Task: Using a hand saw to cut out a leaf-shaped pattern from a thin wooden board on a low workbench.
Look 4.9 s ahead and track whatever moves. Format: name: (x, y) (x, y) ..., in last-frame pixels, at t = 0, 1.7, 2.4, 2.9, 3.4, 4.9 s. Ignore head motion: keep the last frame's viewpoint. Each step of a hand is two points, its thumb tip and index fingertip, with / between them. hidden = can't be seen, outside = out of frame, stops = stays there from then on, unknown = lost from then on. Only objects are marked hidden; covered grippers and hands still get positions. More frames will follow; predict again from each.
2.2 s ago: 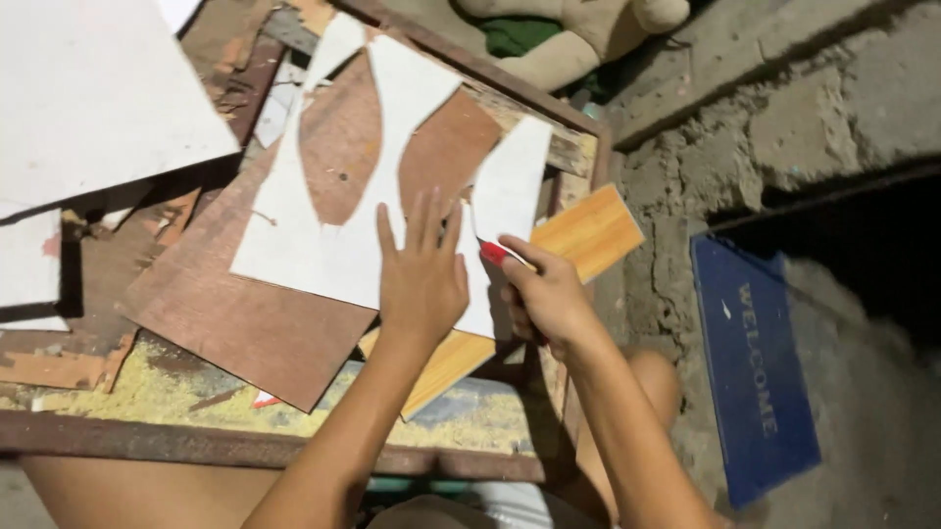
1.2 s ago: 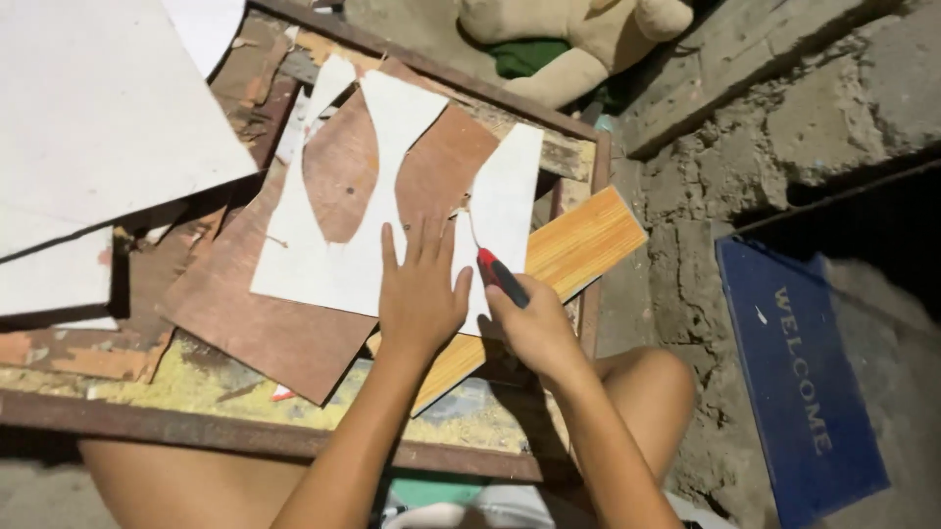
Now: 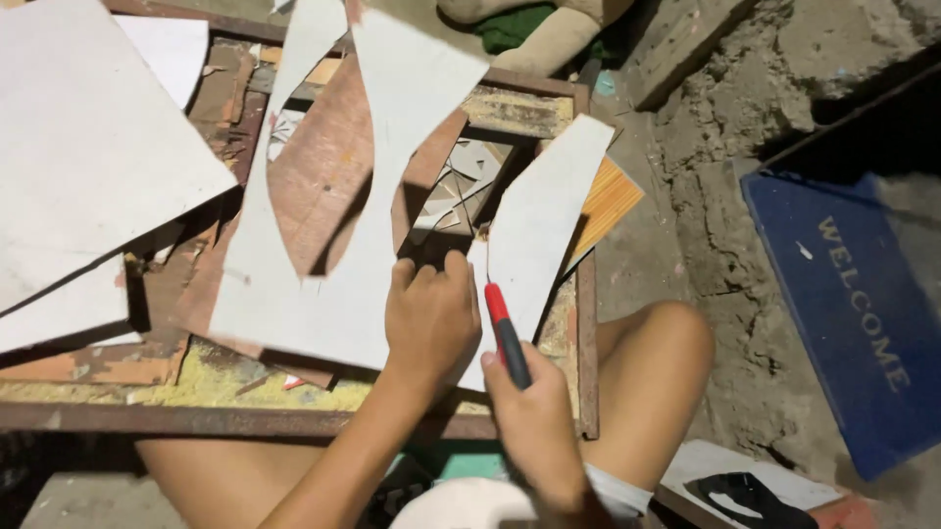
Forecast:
hand saw with red and black handle: (493, 291) (565, 322) (479, 268) (453, 233) (463, 259) (449, 256)
white board with leaf-shaped cutouts: (379, 220) (337, 176) (329, 186) (344, 189) (358, 211) (345, 226)
left hand: (453, 284)/(456, 293) (407, 197)/(402, 160) (404, 209)/(398, 169) (423, 222)/(408, 170) (436, 248)/(429, 247) (429, 254)/(425, 263)
right hand: (487, 356)/(504, 387) (607, 392)/(596, 338) (502, 303)/(490, 271) (463, 255)/(457, 232) (477, 280)/(475, 260) (460, 290)/(459, 269)

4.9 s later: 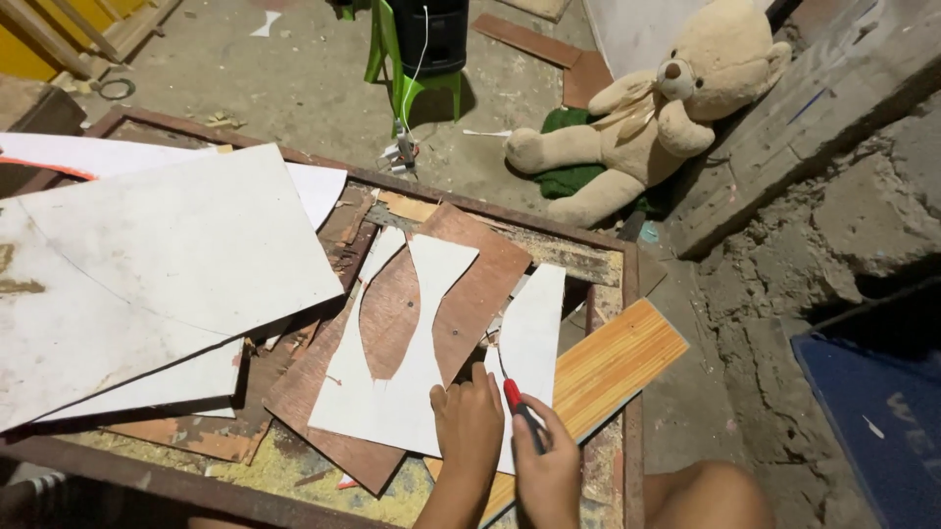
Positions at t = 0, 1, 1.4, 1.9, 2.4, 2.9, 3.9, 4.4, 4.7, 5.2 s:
hand saw with red and black handle: (509, 384) (540, 363) (600, 368) (638, 400) (605, 438) (573, 475) (501, 379) (508, 373) (554, 384) (809, 350)
white board with leaf-shaped cutouts: (421, 341) (443, 338) (449, 345) (425, 316) (416, 330) (413, 331) (416, 327) (417, 341) (449, 330) (420, 347)
left hand: (489, 378)/(484, 385) (505, 390)/(501, 380) (503, 371)/(500, 391) (481, 344)/(478, 343) (468, 349)/(467, 320) (472, 351)/(468, 316) (477, 352)/(469, 316) (482, 368)/(468, 344) (517, 371)/(504, 368) (480, 383)/(477, 377)
right hand: (518, 420)/(517, 398) (554, 403)/(557, 381) (611, 425)/(612, 393) (675, 482)/(671, 425) unknown

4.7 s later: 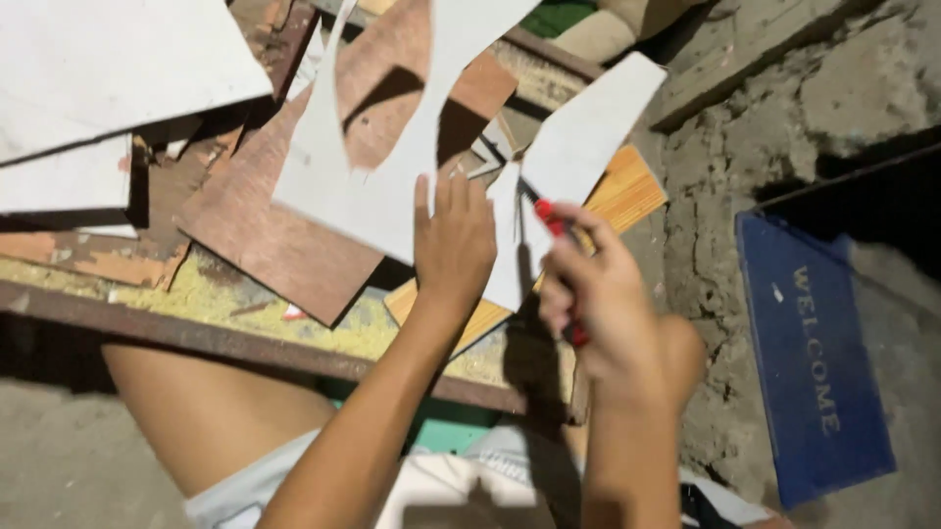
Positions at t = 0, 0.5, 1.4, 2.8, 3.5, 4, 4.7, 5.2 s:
hand saw with red and black handle: (541, 206) outside (590, 235) (530, 250) (541, 245) (560, 294) (533, 297) (532, 293)
white board with leaf-shaped cutouts: (412, 147) (374, 170) (352, 159) (333, 166) (334, 179) (348, 250) (349, 258) (349, 258)
left hand: (489, 202)/(474, 199) (445, 216)/(440, 211) (505, 145)/(488, 143) (482, 133)/(474, 153) (477, 121)/(475, 134) (492, 198)/(487, 213) (495, 213)/(489, 239) (495, 213)/(489, 239)
right hand: (561, 242)/(558, 207) (837, 220)/(910, 168) (600, 292)/(613, 258) (529, 304)/(538, 267) (545, 301)/(553, 263) (563, 344)/(572, 306) (533, 354)/(545, 314) (532, 350)/(543, 310)

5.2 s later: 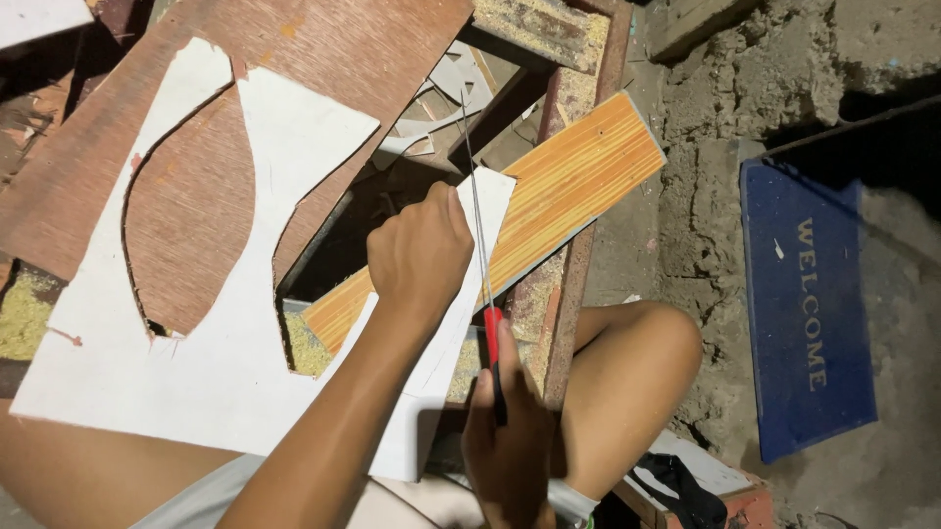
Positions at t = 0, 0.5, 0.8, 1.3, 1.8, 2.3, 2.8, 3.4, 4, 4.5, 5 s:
hand saw with red and black handle: (491, 306) (493, 302) (494, 284) (490, 274) (477, 206) (565, 255) (509, 275) (525, 281) (510, 287) (508, 280) (502, 289)
white board with leaf-shaped cutouts: (257, 264) (262, 273) (261, 259) (260, 266) (260, 264) (249, 244) (219, 171) (223, 181) (233, 174) (230, 161) (240, 162)
left hand: (447, 197)/(444, 227) (449, 196)/(445, 222) (449, 195)/(445, 226) (450, 197)/(447, 224) (451, 199)/(447, 221) (447, 145)/(438, 166) (423, 114)/(415, 107) (420, 127)/(420, 123) (424, 135)/(429, 127) (436, 105)/(434, 112) (438, 107)/(433, 119)
right hand: (490, 379)/(505, 327) (492, 371)/(507, 318) (491, 354)/(505, 301) (491, 334)/(499, 282) (480, 271)/(494, 217) (569, 336)/(580, 275) (515, 348)/(527, 291) (534, 358)/(538, 292) (513, 360)/(527, 302) (512, 354)/(526, 300) (501, 364)/(523, 318)

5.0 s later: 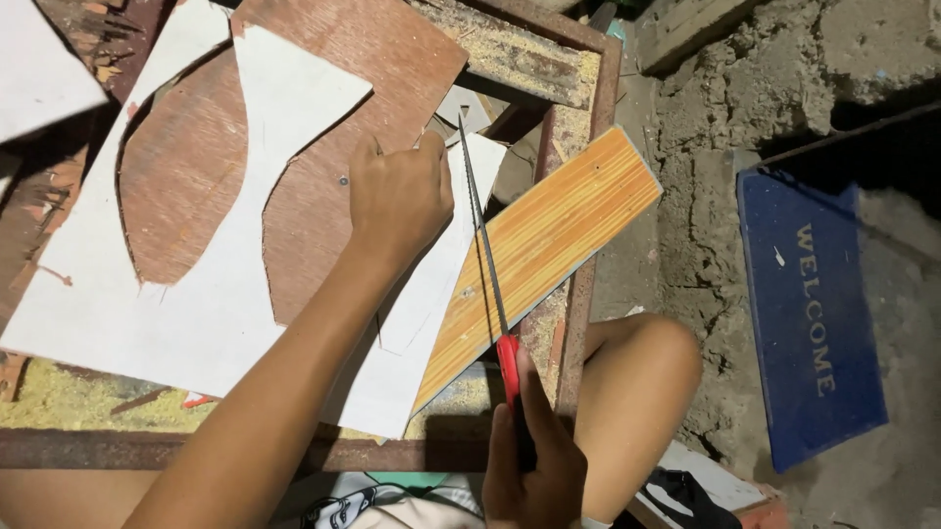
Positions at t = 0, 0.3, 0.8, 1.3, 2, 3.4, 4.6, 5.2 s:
hand saw with red and black handle: (506, 334) (498, 329) (488, 298) (493, 286) (515, 289) (526, 264) (582, 259) (562, 253)
white board with leaf-shaped cutouts: (246, 220) (247, 222) (246, 230) (242, 215) (229, 191) (294, 228) (291, 288) (302, 258)
brown plywood sheet: (290, 191) (290, 191) (290, 191) (290, 191) (290, 191) (344, 216) (332, 275) (326, 234)
yellow wood-grain plank: (497, 269) (497, 269) (497, 269) (497, 269) (497, 269) (551, 251) (558, 260) (528, 285)
left hand: (435, 154)/(430, 165) (432, 155)/(428, 171) (434, 156)/(428, 161) (436, 166)/(438, 141) (282, 87)/(156, 7) (283, 129)/(236, 123) (220, 206)/(214, 247) (211, 164)/(216, 196)
right hand: (508, 410)/(528, 363) (499, 405)/(515, 344) (485, 372)/(496, 307) (495, 357)/(509, 294) (515, 356)/(529, 302) (510, 322)/(544, 295) (544, 323)/(557, 323) (539, 316)/(558, 272)

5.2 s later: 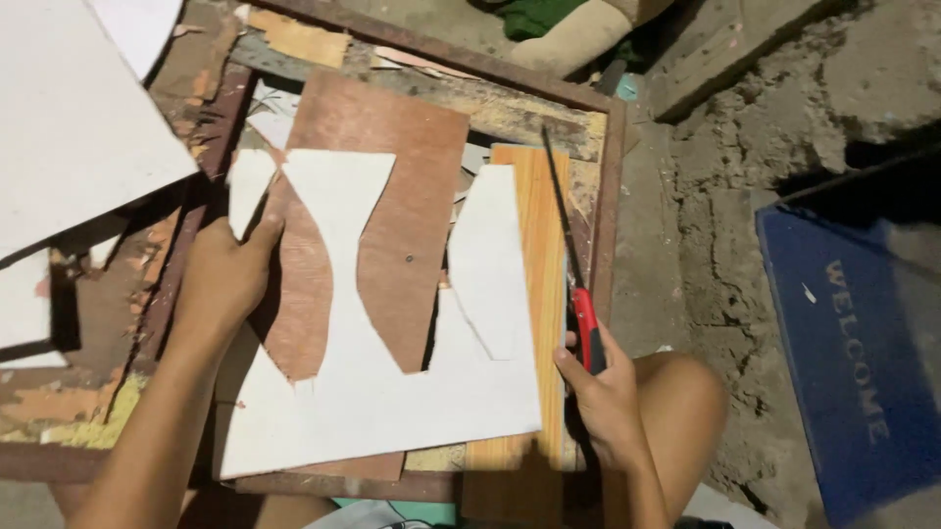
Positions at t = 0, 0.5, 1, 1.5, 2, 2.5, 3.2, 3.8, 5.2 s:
hand saw with red and black handle: (579, 288) (571, 274) (598, 294) (557, 304) (546, 312) (561, 310) (525, 325) (543, 319) (531, 302)
white board with leaf-shaped cutouts: (346, 294) (349, 285) (330, 272) (329, 276) (325, 275) (307, 261) (307, 260) (313, 260) (309, 247)
brown plywood sheet: (370, 272) (372, 264) (356, 260) stops
yellow wood-grain plank: (545, 316) (538, 302) (517, 304) stops
left hand: (276, 215)/(276, 241) (283, 208)/(264, 227) (224, 208)/(225, 238) (470, 208)/(445, 160) (485, 216)/(454, 155) (495, 243)/(452, 163) (464, 216)/(454, 165) (465, 218)/(455, 165) (466, 217)/(466, 166)
right hand: (559, 347)/(576, 306) (548, 330)/(565, 290) (582, 347)/(584, 330) (558, 372)/(569, 327) (555, 377)/(552, 325) (571, 380)/(578, 324) (535, 394)/(540, 336) (555, 390)/(552, 333) (541, 376)/(556, 310)

